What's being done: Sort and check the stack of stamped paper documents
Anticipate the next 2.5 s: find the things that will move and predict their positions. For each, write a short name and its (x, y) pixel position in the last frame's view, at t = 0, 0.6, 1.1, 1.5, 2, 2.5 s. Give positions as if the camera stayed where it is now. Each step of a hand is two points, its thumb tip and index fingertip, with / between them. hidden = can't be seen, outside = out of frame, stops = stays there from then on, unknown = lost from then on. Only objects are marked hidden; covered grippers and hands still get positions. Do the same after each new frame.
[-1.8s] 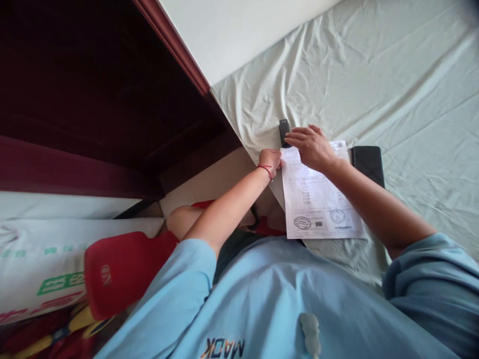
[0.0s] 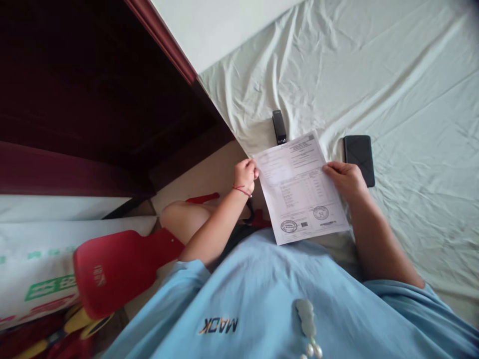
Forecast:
stack of stamped paper documents: (299, 189) (294, 176) stops
left hand: (255, 160)/(256, 164) (267, 188)/(273, 191) (265, 189)/(271, 189) (261, 187)/(270, 191) (263, 187)/(270, 193) (268, 185)/(274, 191)

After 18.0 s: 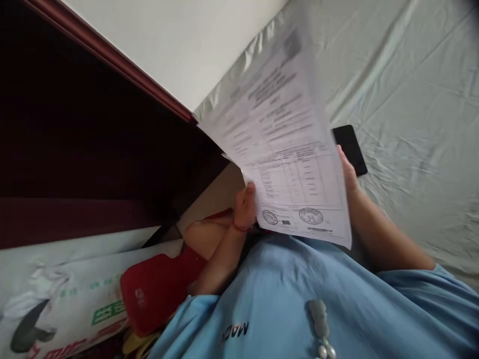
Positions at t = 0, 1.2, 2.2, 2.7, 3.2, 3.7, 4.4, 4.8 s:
stack of stamped paper documents: (288, 160) (299, 187) (292, 191) (295, 198) stops
left hand: (250, 183)/(263, 192) (265, 197)/(273, 205) (261, 168)/(272, 169) (269, 162)/(283, 169) (263, 166)/(270, 175) (261, 170)/(271, 178) stops

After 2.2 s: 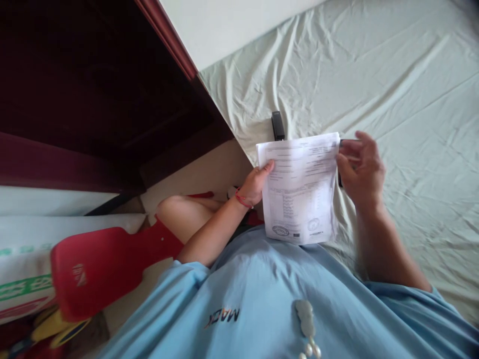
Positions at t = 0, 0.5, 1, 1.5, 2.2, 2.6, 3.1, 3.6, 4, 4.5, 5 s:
stack of stamped paper documents: (299, 188) (303, 196) (305, 197) (306, 199) (308, 199) (307, 199) (304, 197) (304, 189) (301, 190) (302, 198) (302, 192)
left hand: (275, 158)/(282, 163) (284, 154)/(295, 165) (282, 156)/(282, 168) (283, 159)/(284, 170) (284, 159)/(283, 170) (282, 159)/(283, 168) (282, 161)/(278, 174) (276, 192)/(276, 204) (282, 199)/(290, 201) (281, 205)/(289, 213) (281, 191)/(290, 204)
right hand: (336, 155)/(345, 135) (303, 147)/(290, 138) (303, 147)/(290, 142) (301, 149)/(286, 140) (298, 150)/(279, 136) (292, 149)/(273, 138) (281, 141)/(286, 151) (285, 130)/(291, 139) (282, 127)/(288, 137) (288, 145)/(293, 151) (288, 142)/(289, 148)

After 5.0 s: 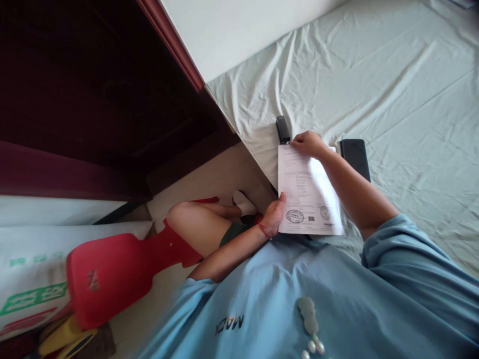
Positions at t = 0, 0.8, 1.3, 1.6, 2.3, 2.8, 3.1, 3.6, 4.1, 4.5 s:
stack of stamped paper documents: (308, 190) (310, 184) (312, 186) (311, 186) (310, 186) (310, 186) (302, 196) stops
left hand: (289, 190)/(297, 203) (291, 186)/(299, 198) (293, 186)/(300, 200) (294, 185)/(301, 199) (293, 186)/(299, 203) (291, 189)/(299, 203) (279, 202)/(289, 215) (280, 206)/(286, 224) stops
right hand: (293, 144)/(293, 150) (293, 137)/(294, 144) (271, 113)/(270, 104) (262, 122)/(262, 111) (265, 124)/(264, 122) (266, 114)/(266, 110) (287, 132)/(279, 133) (272, 170)/(266, 161) (283, 169)/(278, 155) (309, 168)/(308, 150)

